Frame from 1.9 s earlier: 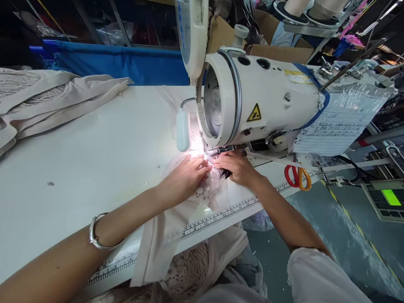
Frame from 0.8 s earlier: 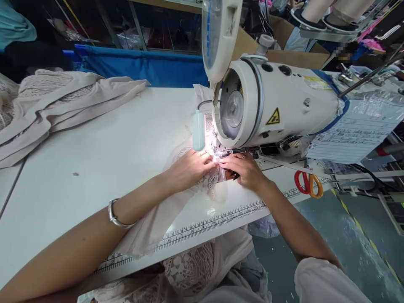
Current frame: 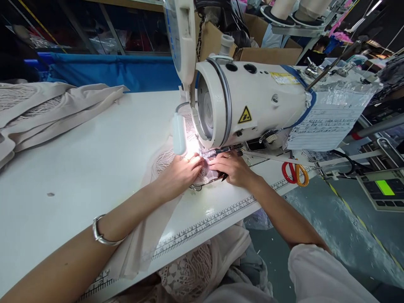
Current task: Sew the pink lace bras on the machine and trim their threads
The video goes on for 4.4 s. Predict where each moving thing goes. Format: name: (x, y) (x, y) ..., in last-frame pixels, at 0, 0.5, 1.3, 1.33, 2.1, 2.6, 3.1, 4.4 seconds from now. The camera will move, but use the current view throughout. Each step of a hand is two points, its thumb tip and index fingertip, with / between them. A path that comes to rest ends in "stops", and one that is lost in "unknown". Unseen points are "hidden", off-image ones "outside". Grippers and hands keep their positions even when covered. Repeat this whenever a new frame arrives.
pale pink lace bra: (180, 167) (177, 161) (171, 154) (171, 154) (161, 139) stops
pale pink lace bra: (28, 108) (28, 108) (28, 108) (28, 108) (28, 108) outside outside (197, 233)
orange and black thread snips: (223, 176) (223, 175) (224, 172) (224, 172) (228, 182) (228, 187) (226, 266) (205, 223)
left hand: (199, 169)/(204, 168) (201, 172)/(203, 169) (189, 164)/(204, 163) (189, 164)/(204, 163) (145, 137)/(144, 127) outside unknown
right hand: (219, 165)/(208, 170) (219, 165)/(209, 169) (224, 164)/(210, 168) (224, 164)/(210, 168) (228, 172)/(215, 180) (229, 180)/(215, 187) (198, 286)/outside (185, 238)/(210, 230)

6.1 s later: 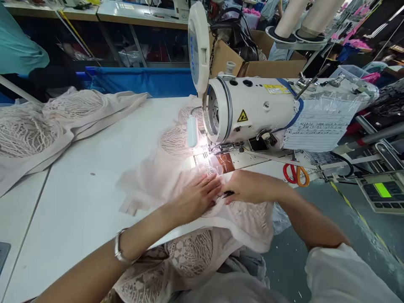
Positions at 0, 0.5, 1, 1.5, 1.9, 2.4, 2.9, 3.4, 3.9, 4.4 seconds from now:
pale pink lace bra: (215, 198) (223, 184) (222, 189) (222, 187) (222, 187) (222, 186) (222, 186) (216, 179) (215, 178) (212, 176)
orange and black thread snips: (227, 194) (223, 160) (220, 165) (216, 168) (216, 167) (217, 165) (216, 165) (224, 166) (229, 173) (222, 169)
left hand: (214, 198)/(222, 187) (210, 169)/(215, 165) (217, 178)/(212, 163) (214, 177)/(212, 167) (215, 175)/(212, 159) (214, 175)/(212, 161) (203, 175)/(214, 172) (211, 175)/(209, 169) (212, 174)/(212, 169) (210, 171)/(211, 165)
right hand: (225, 199)/(234, 201) (217, 161)/(219, 163) (219, 161)/(218, 163) (215, 164)/(213, 160) (218, 165)/(211, 157) (220, 164)/(215, 160) (220, 162)/(213, 162) (222, 164)/(220, 165) (228, 170)/(221, 166) (228, 168)/(213, 158)

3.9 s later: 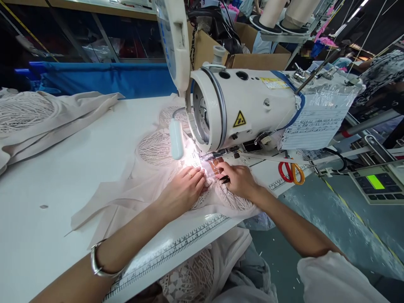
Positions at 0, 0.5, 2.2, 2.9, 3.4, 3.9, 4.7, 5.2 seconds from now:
pale pink lace bra: (159, 137) (159, 137) (159, 137) (159, 137) (159, 137) (133, 132) (45, 128) (121, 204)
pale pink lace bra: (210, 189) (206, 187) (210, 181) (206, 175) stops
orange and black thread snips: (225, 179) (217, 176) (230, 185) (222, 175) (215, 192) (203, 217) (151, 157) (187, 194)
left hand: (206, 185)/(205, 178) (204, 182)/(204, 174) (204, 182)/(205, 175) (200, 177)/(201, 168) (192, 165)/(193, 161) (99, 102)/(123, 116) unknown
right hand: (223, 176)/(215, 172) (223, 174)/(205, 164) (229, 171)/(213, 173) (224, 164)/(211, 168) unknown

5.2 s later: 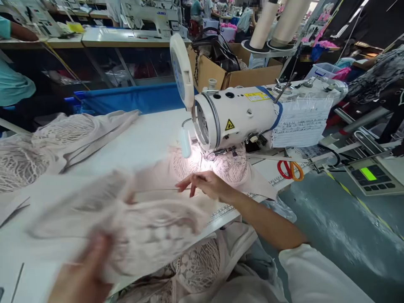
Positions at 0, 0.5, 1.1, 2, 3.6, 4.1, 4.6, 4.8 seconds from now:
pale pink lace bra: (152, 183) (210, 240) (227, 289) outside outside (190, 283) (194, 261) (206, 239)
orange and black thread snips: (194, 183) (229, 229) (253, 218) (245, 215) (263, 277) (273, 168) (272, 171) (272, 171)
right hand: (187, 177)/(183, 195) (223, 231)/(217, 240) (239, 231)/(250, 235) (239, 225)/(246, 233) outside/(248, 290) (267, 171)/(262, 164) unknown

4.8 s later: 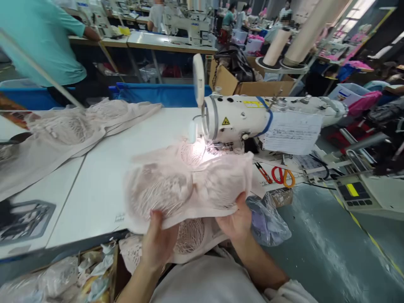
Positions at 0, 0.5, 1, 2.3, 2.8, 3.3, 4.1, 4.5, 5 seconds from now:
pale pink lace bra: (191, 189) (196, 184) (194, 181) (197, 186) (197, 186) (188, 208) (220, 231) (219, 231) (216, 232)
left hand: (153, 205)/(161, 185) (151, 192)/(159, 176) (149, 189)/(158, 177) (151, 191)/(162, 180) (152, 192)/(162, 179) (158, 196)/(169, 182) (213, 225)/(216, 221) (219, 224)/(220, 224) (200, 217)/(197, 218)
right hand: (239, 189)/(216, 186) (234, 175)/(226, 168) (234, 173)/(224, 166) (227, 178)/(223, 169) (228, 176)/(221, 168) (237, 274)/(222, 274) (228, 225)/(234, 235) (224, 226)/(219, 233) (241, 229)/(242, 233)

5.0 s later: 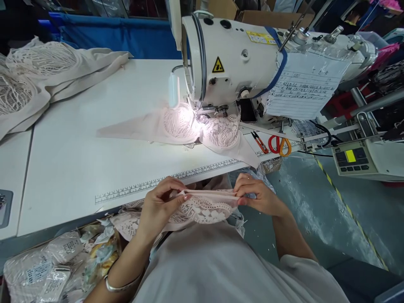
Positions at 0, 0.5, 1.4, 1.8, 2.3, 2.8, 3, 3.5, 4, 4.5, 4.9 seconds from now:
pale pink lace bra: (208, 207) (196, 202) (215, 205) (217, 205) (220, 201) (227, 198) (226, 199) (226, 198) (226, 200) (226, 200) (221, 199)
orange and black thread snips: (260, 142) (260, 142) (260, 142) (260, 142) (260, 142) (260, 142) (260, 142) (259, 141) (235, 180) (246, 177) (246, 195)
left hand: (190, 194)/(187, 195) (184, 189)/(182, 189) (220, 198)/(217, 207) (220, 198)/(216, 206) (221, 194)/(211, 205) (227, 195)/(221, 194) (231, 190)/(227, 193) (234, 184)/(228, 192) (233, 187)/(232, 191) (233, 189)/(230, 194) (230, 185)/(229, 188)
right hand: (235, 203)/(235, 205) (232, 180)/(236, 182) (224, 198)/(229, 187) (231, 192)/(232, 191) (233, 184)/(241, 185) (233, 186)/(243, 189) (228, 188)/(236, 187) (261, 140)/(255, 142) (230, 184)/(230, 182) (240, 179)/(239, 180) (234, 201)/(234, 199)

